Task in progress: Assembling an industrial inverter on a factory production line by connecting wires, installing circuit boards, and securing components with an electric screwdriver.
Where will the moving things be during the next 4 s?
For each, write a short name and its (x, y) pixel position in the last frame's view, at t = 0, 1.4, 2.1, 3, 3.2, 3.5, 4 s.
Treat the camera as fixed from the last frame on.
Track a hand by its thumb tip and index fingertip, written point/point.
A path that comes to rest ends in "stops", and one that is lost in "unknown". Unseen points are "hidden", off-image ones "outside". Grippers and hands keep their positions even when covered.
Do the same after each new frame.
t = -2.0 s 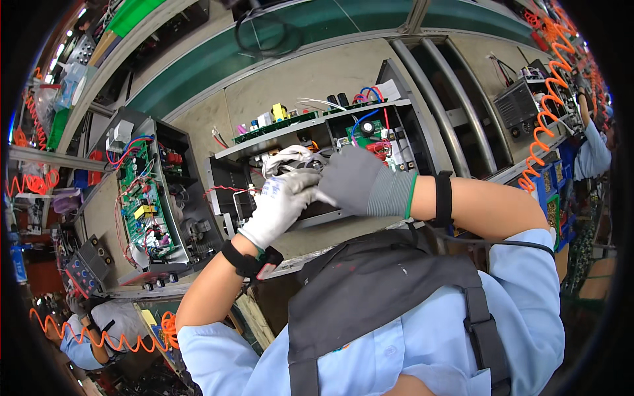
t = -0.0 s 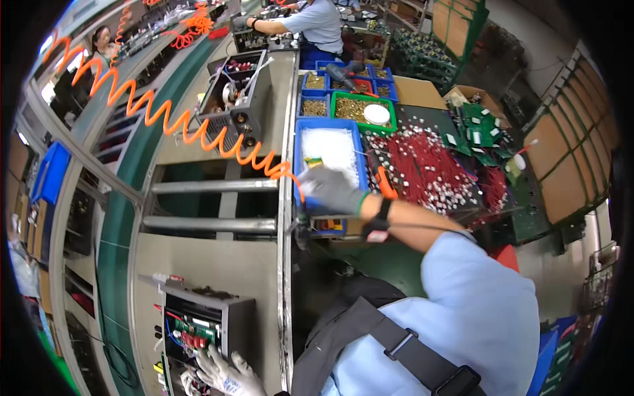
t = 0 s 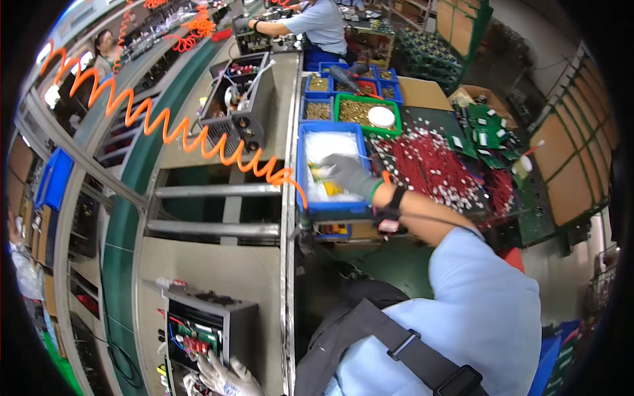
pneumatic screwdriver with orange coiled hose: (305, 234) (305, 234) (305, 234) (194, 216) (169, 314) (169, 346) (156, 339)
left hand: (231, 359)/(209, 353) (288, 275)/(290, 264) (276, 369)/(285, 368) (246, 361)/(251, 343) (238, 384)/(250, 365) (234, 387)/(237, 375) (222, 375)/(230, 367)
right hand: (322, 171)/(319, 168) (320, 160)/(316, 162) (333, 254)/(334, 254) (188, 242)/(145, 204) (176, 355)/(132, 314) (172, 379)/(132, 347) (181, 382)/(139, 351)

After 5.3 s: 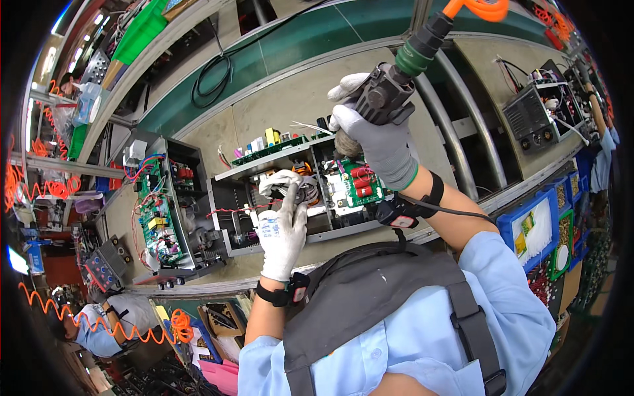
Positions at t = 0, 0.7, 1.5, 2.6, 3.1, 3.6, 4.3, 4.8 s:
pneumatic screwdriver with orange coiled hose: (381, 97) (273, 118) (275, 117) (485, 213) (405, 144) (274, 185) (296, 169) (514, 218)
left hand: (298, 209)/(293, 185) (251, 209)/(252, 191) (258, 208)/(268, 197) (326, 220)/(340, 221) (337, 236)/(309, 202) (338, 242)/(316, 209) (340, 237)/(312, 198) (317, 208)/(307, 182)
right hand: (341, 113)/(348, 81) (272, 159)/(256, 127) (271, 155)/(259, 134) (417, 241)/(427, 181) (357, 165)/(367, 126) (279, 221)/(259, 191) (277, 213)/(266, 182) (522, 224)/(519, 178)

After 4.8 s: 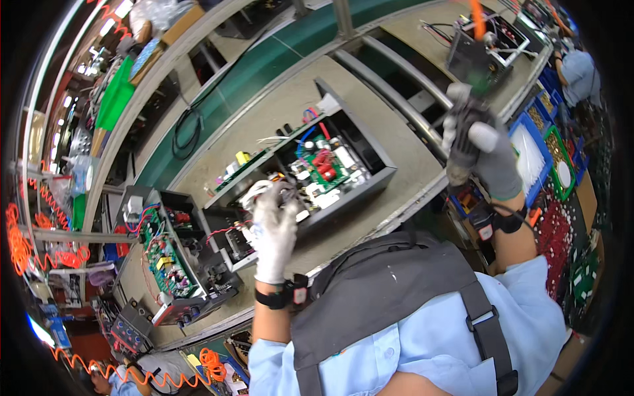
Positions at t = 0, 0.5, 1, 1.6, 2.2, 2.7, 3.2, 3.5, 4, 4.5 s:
pneumatic screwdriver with orange coiled hose: (468, 134) (451, 196) hidden hidden hidden hidden hidden hidden hidden hidden
thin red and white wire leads: (272, 140) (272, 140) (272, 140) (272, 140) (270, 137) (268, 136) (269, 130) (271, 127) (271, 130) hidden
left hand: (293, 202)/(279, 184) (311, 152)/(311, 151) (311, 146)/(314, 148) (338, 215)/(334, 208) (289, 156)/(280, 136) (292, 143)/(288, 138) (295, 143)/(292, 136) (297, 141)/(296, 127) (295, 141)/(295, 132) (289, 131)/(291, 128)
right hand: (470, 129)/(449, 95) (442, 197)/(445, 190) (336, 163)/(329, 140) (341, 158)/(333, 150) (305, 143)/(314, 139) (316, 153)/(309, 145) (321, 160)/(312, 147) (312, 157)/(311, 147) (328, 156)/(322, 148) (319, 153)/(310, 139)

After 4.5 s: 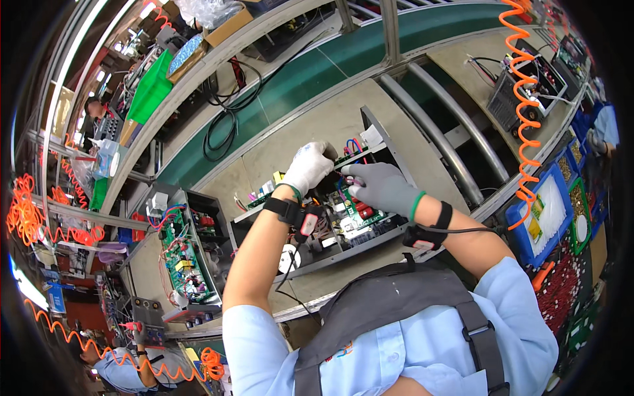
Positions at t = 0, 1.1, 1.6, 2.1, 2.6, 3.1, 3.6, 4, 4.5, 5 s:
red and black twisted wire: hidden hidden hidden (262, 248) (214, 249) (305, 198) (308, 201) hidden hidden hidden
left hand: (330, 159)/(332, 155) (248, 166)/(248, 161) (243, 167)/(247, 163) (256, 246)/(249, 237) (206, 266)/(209, 246) (293, 207)/(288, 188) (298, 192)/(293, 184) (299, 190)/(296, 177) (291, 187)/(290, 169) (268, 177)/(265, 175)
right hand: (357, 187)/(350, 171) (355, 219)/(341, 190) (372, 215)/(355, 191) (237, 129)/(195, 115) (240, 243)/(243, 245) (319, 197)/(325, 194) (320, 205)/(327, 203) (315, 200)/(324, 197) (471, 197)/(478, 174) (550, 306)/(553, 302)

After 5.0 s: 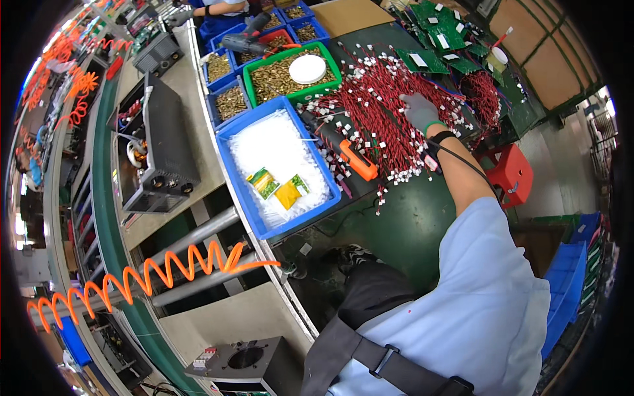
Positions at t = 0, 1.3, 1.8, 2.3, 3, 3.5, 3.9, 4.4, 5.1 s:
red and black twisted wire: hidden (238, 383) outside outside outside outside outside outside hidden
right hand: (408, 108)/(404, 101) outside outside outside outside outside outside outside outside

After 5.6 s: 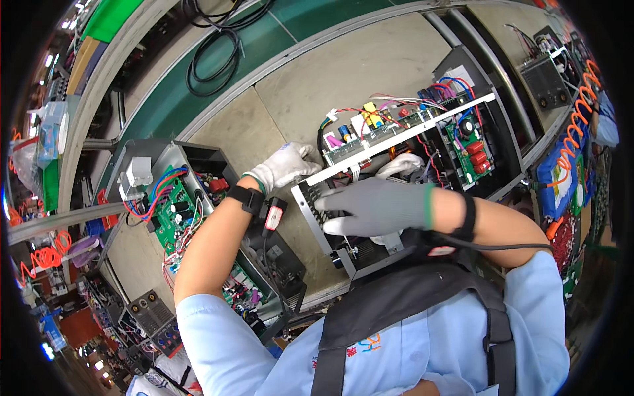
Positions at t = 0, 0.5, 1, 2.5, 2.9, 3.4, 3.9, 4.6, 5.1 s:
left hand: (321, 170)/(313, 170) (255, 132)/(246, 131) (339, 202)/(335, 200) (330, 198)/(328, 189) (347, 199)/(340, 191) (356, 195)/(349, 197) (339, 191)/(342, 191) (339, 187)/(342, 188) (339, 181)/(341, 184)
right hand: (338, 224)/(330, 199) (456, 197)/(446, 179) (444, 215)/(434, 200) (417, 207)/(408, 198) (400, 198)/(391, 185) (390, 190)/(376, 171) (493, 115)/(490, 87) (482, 118)/(481, 92) (484, 120)/(481, 86)

